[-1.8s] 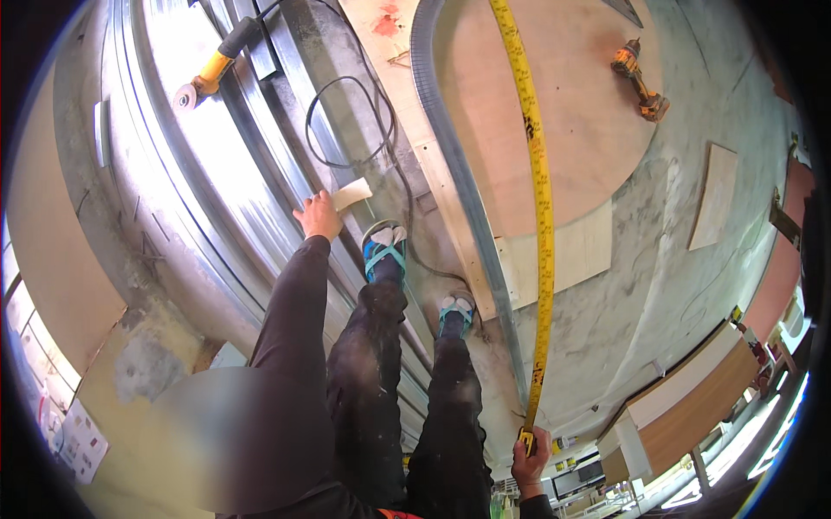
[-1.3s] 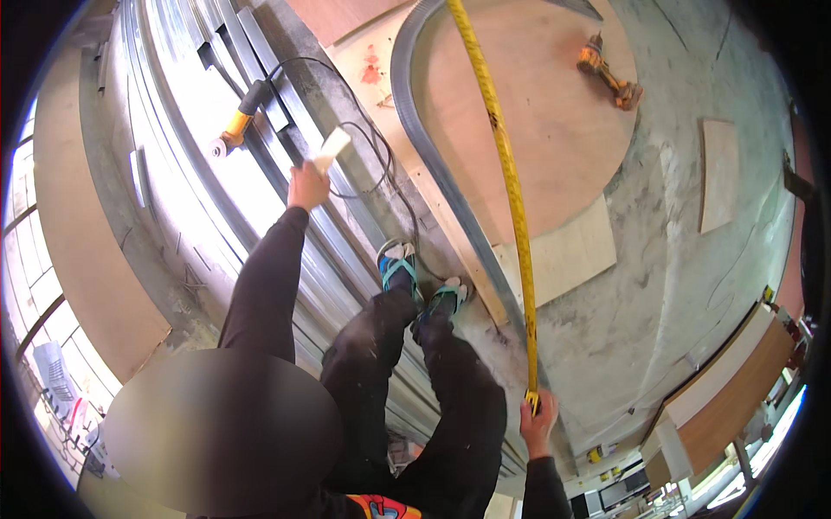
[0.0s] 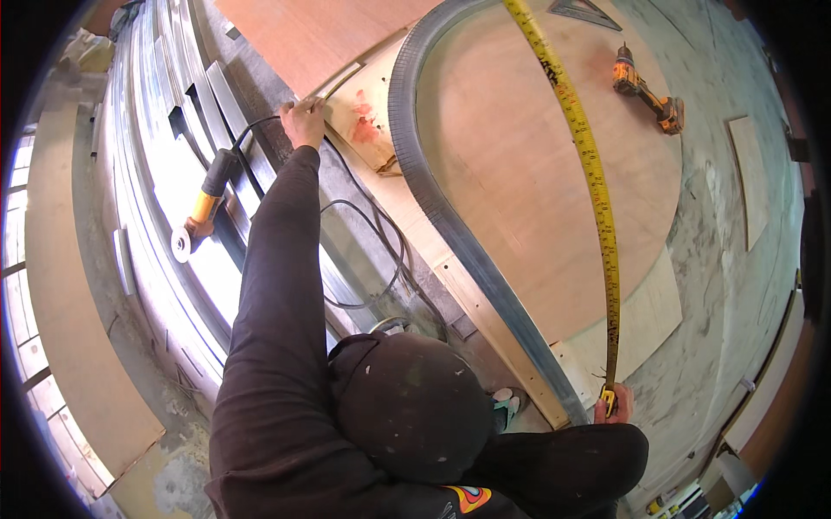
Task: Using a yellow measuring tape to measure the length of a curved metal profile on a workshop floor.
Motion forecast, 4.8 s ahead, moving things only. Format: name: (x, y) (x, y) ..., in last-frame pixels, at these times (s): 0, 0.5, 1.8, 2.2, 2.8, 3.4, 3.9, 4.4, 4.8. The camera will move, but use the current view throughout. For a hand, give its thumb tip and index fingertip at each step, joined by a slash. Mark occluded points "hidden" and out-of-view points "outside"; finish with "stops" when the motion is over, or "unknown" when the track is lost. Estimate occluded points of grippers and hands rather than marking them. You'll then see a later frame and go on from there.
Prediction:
yellow measuring tape: (595, 182) (586, 191) (490, 250) outside outside outside outside outside outside
small pale wood strip: (338, 80) (338, 81) (388, 42) hidden hidden hidden hidden hidden hidden
left hand: (322, 103)/(314, 99) (319, 102)/(314, 98) (462, 194)/(488, 182) (265, 409)/(295, 386) (162, 386)/(178, 377) outside outside outside outside
right hand: (602, 399)/(611, 390) (598, 403)/(608, 392) (632, 449)/(644, 432) outside unknown

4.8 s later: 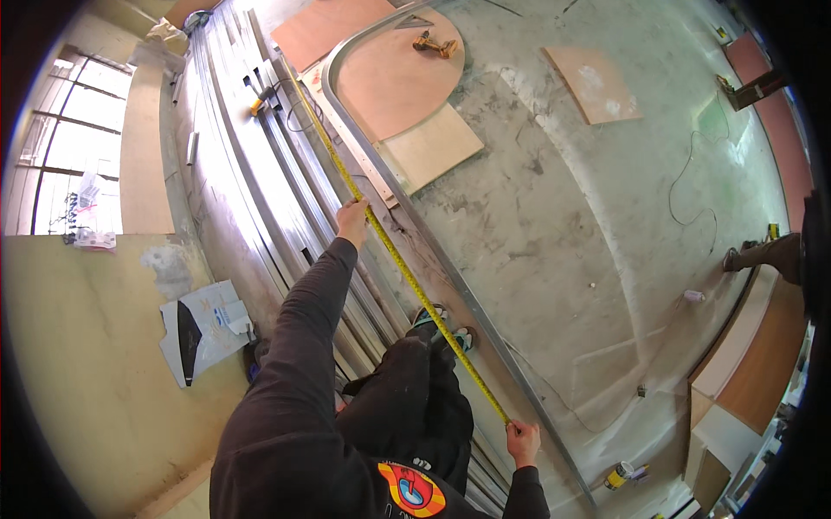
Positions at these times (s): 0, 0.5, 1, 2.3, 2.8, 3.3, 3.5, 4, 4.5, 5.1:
yellow measuring tape: (396, 257) (394, 250) (387, 256) (391, 257) (391, 255) (394, 253) (395, 254) (398, 249) (409, 254) (421, 264)
left hand: (365, 198)/(366, 199) (375, 208)/(374, 207) (368, 214)/(370, 211) (383, 232)/(381, 228) (381, 231)/(376, 224) (384, 228)/(380, 222) (386, 229)/(382, 223) (397, 247)/(394, 243) (424, 304)/(425, 304) (431, 307)/(429, 307)
right hand: (512, 424)/(513, 423) (482, 390)/(482, 389) (469, 391)/(470, 390) (467, 381)/(467, 380) (466, 375)/(467, 375) (466, 374)/(466, 374) (465, 374)/(465, 374) (470, 374)/(469, 373) (470, 359)/(468, 359) (469, 343)/(467, 343)

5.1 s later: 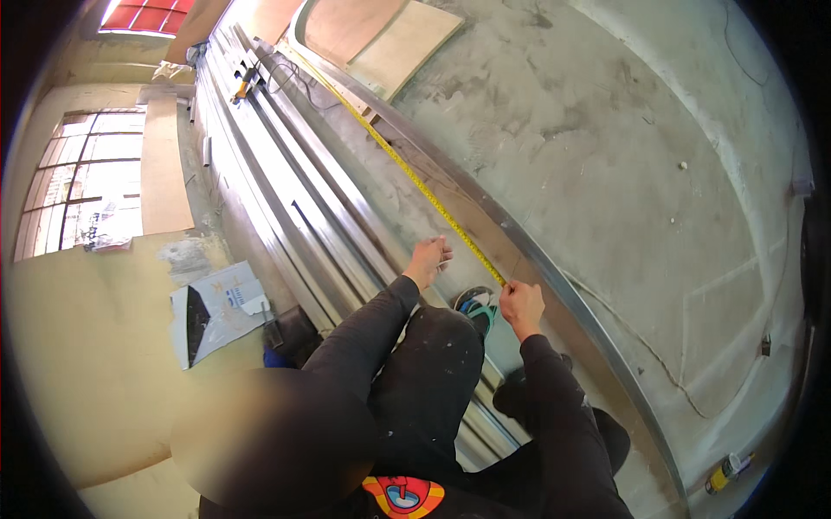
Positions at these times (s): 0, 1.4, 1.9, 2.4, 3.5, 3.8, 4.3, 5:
yellow measuring tape: (409, 173) (422, 165) (438, 175) (433, 174) (438, 176) (435, 179) stops
left hand: (444, 235)/(446, 239) (476, 209)/(476, 215) (472, 205)/(469, 208) (466, 199)/(462, 204) (468, 201)/(466, 204) (463, 203)/(461, 204) (461, 201)/(451, 190) (460, 200)/(454, 192)
right hand: (510, 286)/(509, 288) (560, 316)/(563, 317) (557, 326)/(558, 325) (553, 318)/(552, 315) stops

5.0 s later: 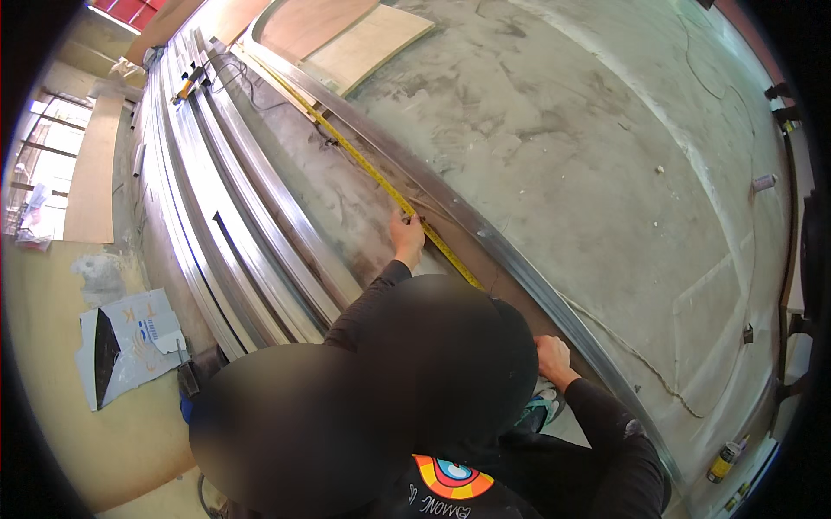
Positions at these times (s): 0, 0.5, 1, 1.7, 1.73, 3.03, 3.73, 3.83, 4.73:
yellow measuring tape: (386, 186) (390, 181) (388, 181) (388, 186) (387, 186) (452, 235) (473, 252) (474, 254) (465, 238)
left hand: (417, 216)/(409, 207) (421, 214)/(412, 213) (417, 208)/(411, 207) (422, 216)/(415, 222) (421, 216)/(415, 222) (416, 193)/(416, 194) (442, 208)/(449, 213) (448, 212)/(456, 220) (444, 202)/(447, 217)
right hand: (533, 348)/(531, 349) (536, 345)/(535, 345) (535, 339)/(534, 338) (523, 354)/(523, 351) (521, 354)/(522, 350) (538, 329)/(537, 333) (541, 335)/(540, 337) (540, 334)/(540, 336) (545, 329)/(545, 330)

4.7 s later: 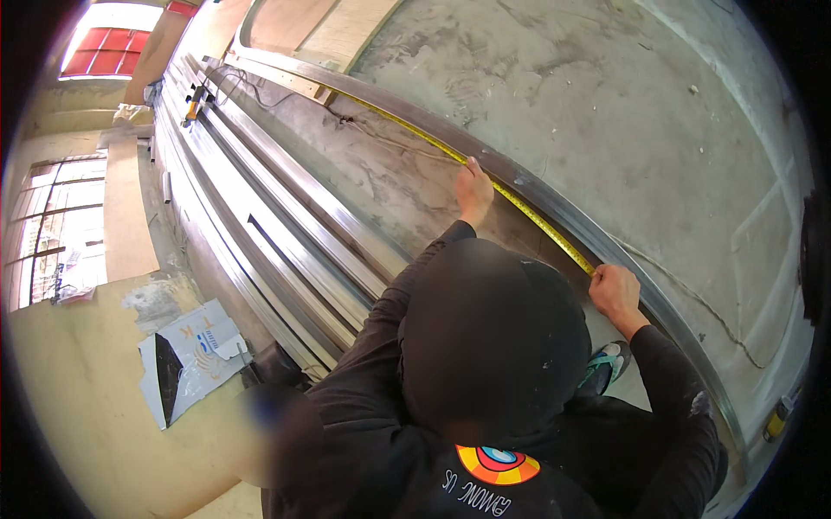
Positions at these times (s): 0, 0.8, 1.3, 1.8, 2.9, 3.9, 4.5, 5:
yellow measuring tape: (500, 189) (523, 212) (575, 258) (585, 263) (586, 266) (571, 253) (522, 201) (514, 214)
left hand: (471, 156)/(478, 172) (469, 155)/(469, 168) (449, 148)/(445, 162) (442, 145)/(442, 158) (474, 163)/(478, 172) (539, 246)/(535, 240) (478, 158)/(486, 174) (443, 165)/(439, 167)
right hand: (600, 276)/(600, 278) (623, 310)/(625, 313) (676, 366)/(679, 373) (682, 357)/(683, 360) (679, 359)/(681, 364) (674, 360)/(683, 351) (721, 281)/(713, 275) (636, 250)/(638, 260)

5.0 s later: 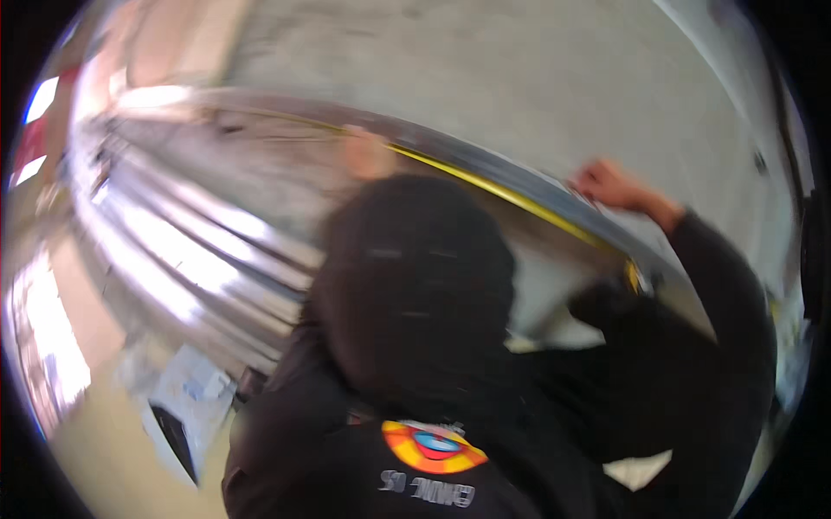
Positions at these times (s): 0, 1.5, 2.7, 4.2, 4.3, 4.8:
yellow measuring tape: (441, 166) (476, 181) (489, 183) stops
left hand: (357, 134)/(355, 136) (356, 117)/(368, 123) stops
right hand: (578, 185)/(583, 194) (569, 218)/(567, 211) stops

